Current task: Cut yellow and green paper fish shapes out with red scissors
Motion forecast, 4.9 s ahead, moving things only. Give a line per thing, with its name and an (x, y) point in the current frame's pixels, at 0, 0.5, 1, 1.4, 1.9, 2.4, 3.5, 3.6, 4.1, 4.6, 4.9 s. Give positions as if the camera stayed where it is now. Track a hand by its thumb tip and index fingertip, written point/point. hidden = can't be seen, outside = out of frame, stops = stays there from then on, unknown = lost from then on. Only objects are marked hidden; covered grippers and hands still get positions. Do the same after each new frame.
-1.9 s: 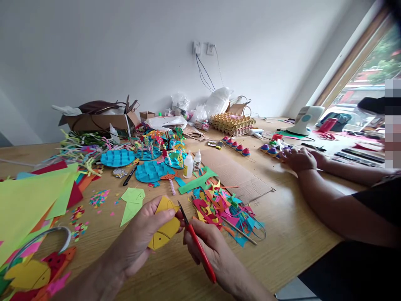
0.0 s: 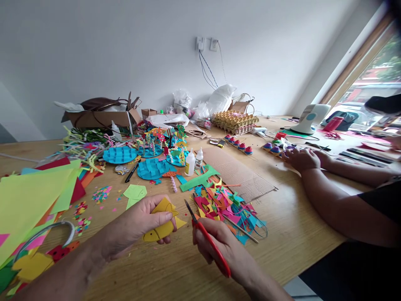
red-handled scissors: (207, 237) (192, 206) (205, 192) (200, 193) (191, 236) (189, 242) stops
yellow paper fish: (162, 222) (170, 220) (172, 194) (164, 197) (150, 191) (148, 193) (151, 195) (151, 195) stops
left hand: (178, 214)/(175, 216) (183, 223)/(192, 219) (174, 195)/(178, 198) (179, 201)/(176, 206) (167, 194)/(167, 202) (167, 196)/(169, 196) (170, 198)/(172, 201) (169, 197)/(173, 202) (170, 200)/(175, 204) stops
right hand: (192, 228)/(202, 248) (183, 221)/(185, 213) (187, 196)/(193, 191) (182, 198)/(188, 193) (178, 225)/(188, 243) (178, 235)/(185, 248) (173, 231)/(186, 251) (173, 231)/(187, 251) (177, 232)/(191, 249) stops

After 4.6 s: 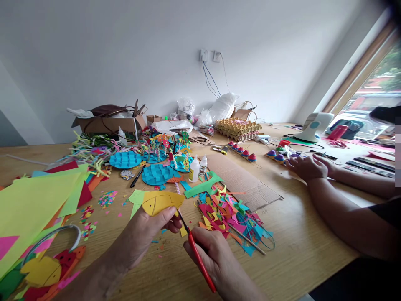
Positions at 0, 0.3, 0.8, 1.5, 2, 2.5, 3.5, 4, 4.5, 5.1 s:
red-handled scissors: (196, 250) (196, 250) (196, 250) (198, 248) (201, 246) (201, 247) (201, 251) (201, 252) (201, 253) (207, 244)
yellow paper fish: (162, 201) (162, 201) (163, 201) (162, 212) (160, 220) (164, 223) (173, 232) (175, 233) (176, 234) (175, 238)
left hand: (177, 207)/(180, 213) (177, 207)/(180, 212) (179, 208)/(181, 213) (168, 216)/(171, 210) (174, 213)/(174, 215) (180, 214)/(177, 216) (186, 214)/(184, 223) (188, 216)/(184, 226) (190, 217)/(184, 226) (191, 222)/(188, 231)
right hand: (185, 240)/(201, 258) (185, 239)/(200, 256) (186, 241)/(201, 257) (185, 242)/(202, 256) (187, 240)/(200, 255) (187, 244)/(198, 258) (186, 236)/(193, 260) (186, 239)/(196, 261) (186, 245)/(201, 261) (194, 235)/(200, 256)

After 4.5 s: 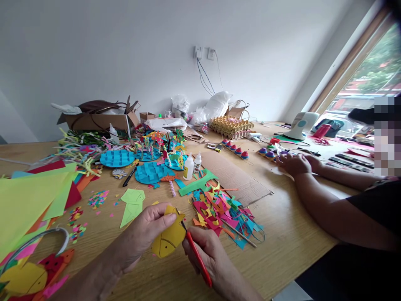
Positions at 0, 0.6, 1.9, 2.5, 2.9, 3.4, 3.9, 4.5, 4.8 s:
red-handled scissors: (195, 249) (200, 241) (198, 251) (199, 252) (200, 253) (206, 245) (194, 211) (196, 204) (192, 217)
yellow paper fish: (169, 232) (169, 236) (168, 239) (167, 240) (164, 242) (161, 243) (167, 239) (159, 204) (154, 200)
left hand: (183, 214)/(178, 224) (184, 219)/(182, 228) (183, 219)/(181, 230) (183, 221)/(180, 232) (181, 223)/(174, 235) (182, 228)/(177, 241) (181, 233)/(175, 235) (175, 210)/(171, 221) (170, 206)/(168, 212)
right hand: (180, 242)/(195, 257) (187, 232)/(194, 252) (182, 242)/(193, 261) (184, 240)/(194, 266) (183, 247)/(199, 266) (191, 236)/(204, 256) (184, 223)/(185, 219) (177, 208)/(184, 203) (180, 208)/(183, 223)

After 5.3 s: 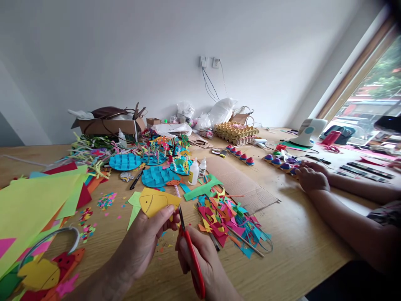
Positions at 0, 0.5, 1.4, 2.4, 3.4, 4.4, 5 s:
red-handled scissors: (191, 253) (191, 250) (193, 251) (198, 255) stops
yellow paper fish: (159, 201) (160, 204) (163, 205) (168, 200) (169, 201) (172, 199) (172, 199)
left hand: (175, 206)/(178, 205) (177, 208)/(178, 211) (180, 211)/(182, 216) (180, 211)/(183, 217) (180, 212)/(183, 219) (178, 211)/(181, 218) (178, 210)/(179, 217)
right hand: (179, 233)/(185, 257) (178, 230)/(180, 254) (180, 233)/(187, 256) (183, 238)/(191, 261) (184, 240)/(194, 262) (187, 248)/(196, 264) (185, 246)/(195, 264)

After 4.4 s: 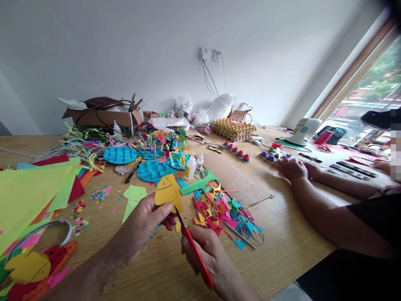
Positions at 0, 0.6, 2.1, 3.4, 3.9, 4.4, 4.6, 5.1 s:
red-handled scissors: (194, 247) (192, 247) (193, 247) (192, 247) (191, 251) (195, 253) (195, 254) (193, 256)
yellow paper fish: (169, 193) (169, 193) (172, 198) (172, 198) (169, 202) (171, 203) (170, 204) (171, 209)
right hand: (183, 241)/(190, 256) (181, 239)/(190, 256) (179, 238)/(193, 257) (181, 237)/(191, 256) (179, 239)/(194, 256) (183, 232)/(181, 253) (183, 232)/(176, 254) (182, 232)/(175, 255)

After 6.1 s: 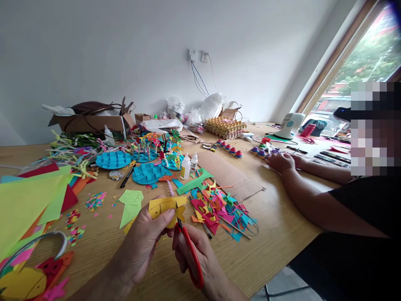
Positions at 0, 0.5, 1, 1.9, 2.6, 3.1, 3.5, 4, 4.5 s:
red-handled scissors: (190, 249) (189, 249) (189, 250) (190, 250) (192, 251) (193, 251) (193, 251) (195, 253) (196, 255)
yellow paper fish: (167, 210) (167, 211) (168, 212) (168, 213) (171, 215) (171, 215) (170, 216) (171, 219) (170, 222)
left hand: (177, 208)/(174, 215) (177, 206)/(176, 208) (177, 208)/(177, 209) (179, 210)/(176, 214) (180, 214)/(178, 219) (180, 214)/(182, 214) (179, 211)/(180, 215) (181, 217)/(180, 221) (180, 220)/(180, 226)
right hand: (179, 229)/(173, 248) (178, 228)/(174, 249) (179, 230)/(180, 252) (179, 232)/(179, 256) (180, 232)/(172, 249) (180, 232)/(177, 255) (180, 234)/(181, 256) (180, 238)/(174, 256) (181, 242)/(188, 264)

